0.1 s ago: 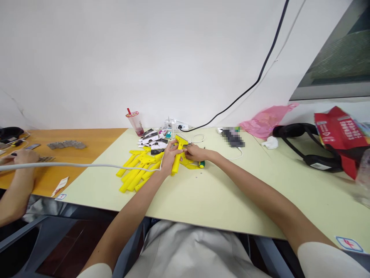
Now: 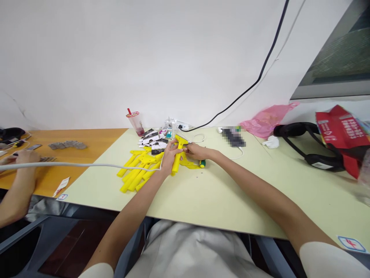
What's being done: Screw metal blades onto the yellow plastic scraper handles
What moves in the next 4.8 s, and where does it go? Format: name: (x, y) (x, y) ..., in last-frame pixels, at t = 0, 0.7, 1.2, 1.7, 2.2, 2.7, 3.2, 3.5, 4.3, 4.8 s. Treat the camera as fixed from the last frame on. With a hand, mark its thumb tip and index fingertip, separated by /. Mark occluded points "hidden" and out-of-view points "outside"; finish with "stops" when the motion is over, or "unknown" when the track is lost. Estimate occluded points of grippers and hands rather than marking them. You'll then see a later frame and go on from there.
left hand: (184, 150)/(179, 140) (185, 151)/(181, 141) (187, 154)/(184, 144) (188, 155)/(186, 146) (190, 157)/(188, 147) (192, 160)/(190, 148) (189, 157)/(188, 145) (188, 155)/(186, 145) (188, 155)/(187, 144) (186, 154)/(183, 145)
right hand: (186, 154)/(188, 157) (194, 138)/(192, 139) (189, 141)/(192, 141) (190, 143)/(189, 144) (190, 146)/(195, 147) (192, 149)/(197, 148) (190, 145)/(195, 143) (189, 143)/(194, 143) (188, 142)/(192, 144) (192, 131)/(199, 134)

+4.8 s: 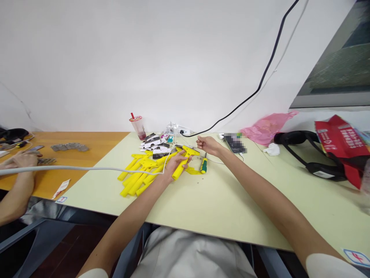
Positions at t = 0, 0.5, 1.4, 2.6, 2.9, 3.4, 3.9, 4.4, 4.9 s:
right hand: (193, 136)/(201, 140) (196, 138)/(199, 138) (193, 139)/(195, 139) (192, 135)/(197, 140) (191, 138)/(196, 140) (191, 136)/(192, 141) (191, 142)/(191, 143) (188, 144)/(190, 147) (187, 149)/(191, 151)

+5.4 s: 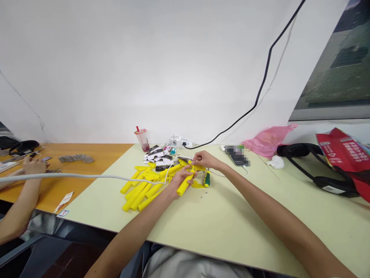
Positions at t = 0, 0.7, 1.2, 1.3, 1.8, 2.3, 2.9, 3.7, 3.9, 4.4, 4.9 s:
yellow plastic scraper handle: (187, 179) (186, 177) (184, 175) stops
left hand: (193, 175)/(190, 165) (191, 172)/(189, 161) (189, 170)/(186, 159) stops
right hand: (190, 165)/(195, 164) (196, 151)/(199, 151) (198, 152)/(197, 147) (197, 151)/(197, 147) (197, 155)/(198, 150) (197, 149)/(200, 148) (197, 151)/(202, 148) (198, 153)/(201, 150) (197, 154)/(200, 150) (196, 149)/(200, 150) (197, 153)/(200, 150)

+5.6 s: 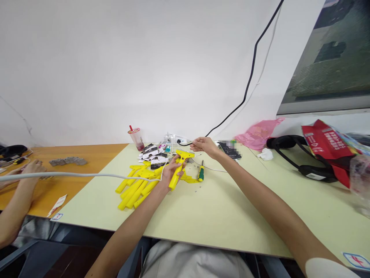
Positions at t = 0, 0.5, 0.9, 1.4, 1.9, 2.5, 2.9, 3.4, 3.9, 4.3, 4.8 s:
right hand: (190, 141)/(193, 144) (188, 146)/(188, 146) (189, 152)/(189, 152) (189, 155)/(188, 154) (189, 156)/(188, 154) (188, 156)/(187, 155) (189, 155)/(188, 154) (190, 155)/(189, 154) stops

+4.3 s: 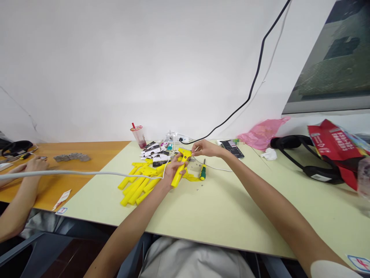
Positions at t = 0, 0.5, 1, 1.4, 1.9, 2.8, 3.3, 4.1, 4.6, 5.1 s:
yellow plastic scraper handle: (180, 168) (180, 168) (180, 168) (180, 168) (179, 167) (177, 167) (178, 167) (185, 173) stops
green and yellow screwdriver: (203, 171) (203, 171) (203, 171) (203, 171) (203, 171) (202, 173) (197, 151) (195, 140) (195, 140) (192, 143)
left hand: (184, 164)/(182, 152) (184, 164)/(182, 153) (185, 164)/(182, 152) (184, 164)/(182, 152) (183, 162)/(180, 152) (180, 161)/(177, 153) (181, 162)/(178, 153) (190, 169)/(187, 159) stops
right hand: (191, 156)/(193, 154) (191, 156)/(193, 155) (191, 156)/(194, 155) (191, 156)/(194, 155) (192, 152)/(195, 152) (209, 173)/(201, 174) (199, 158)/(196, 152) (194, 142)/(193, 134) (193, 143)/(193, 135) (190, 146)/(193, 137)

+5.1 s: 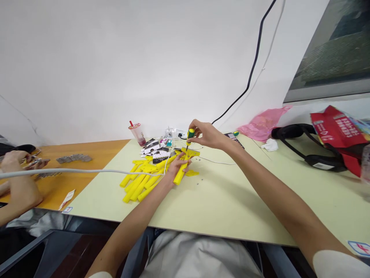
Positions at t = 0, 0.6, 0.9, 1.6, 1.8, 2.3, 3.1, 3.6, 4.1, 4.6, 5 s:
right hand: (188, 141)/(190, 132) (188, 138)/(183, 134) (188, 137)/(185, 135) (186, 139)/(184, 137) (187, 141)/(185, 137) (189, 142)/(184, 138) (188, 142)/(184, 137) (189, 142)/(186, 139) (187, 143)/(188, 140) (186, 142)/(194, 141) (186, 142)/(193, 141)

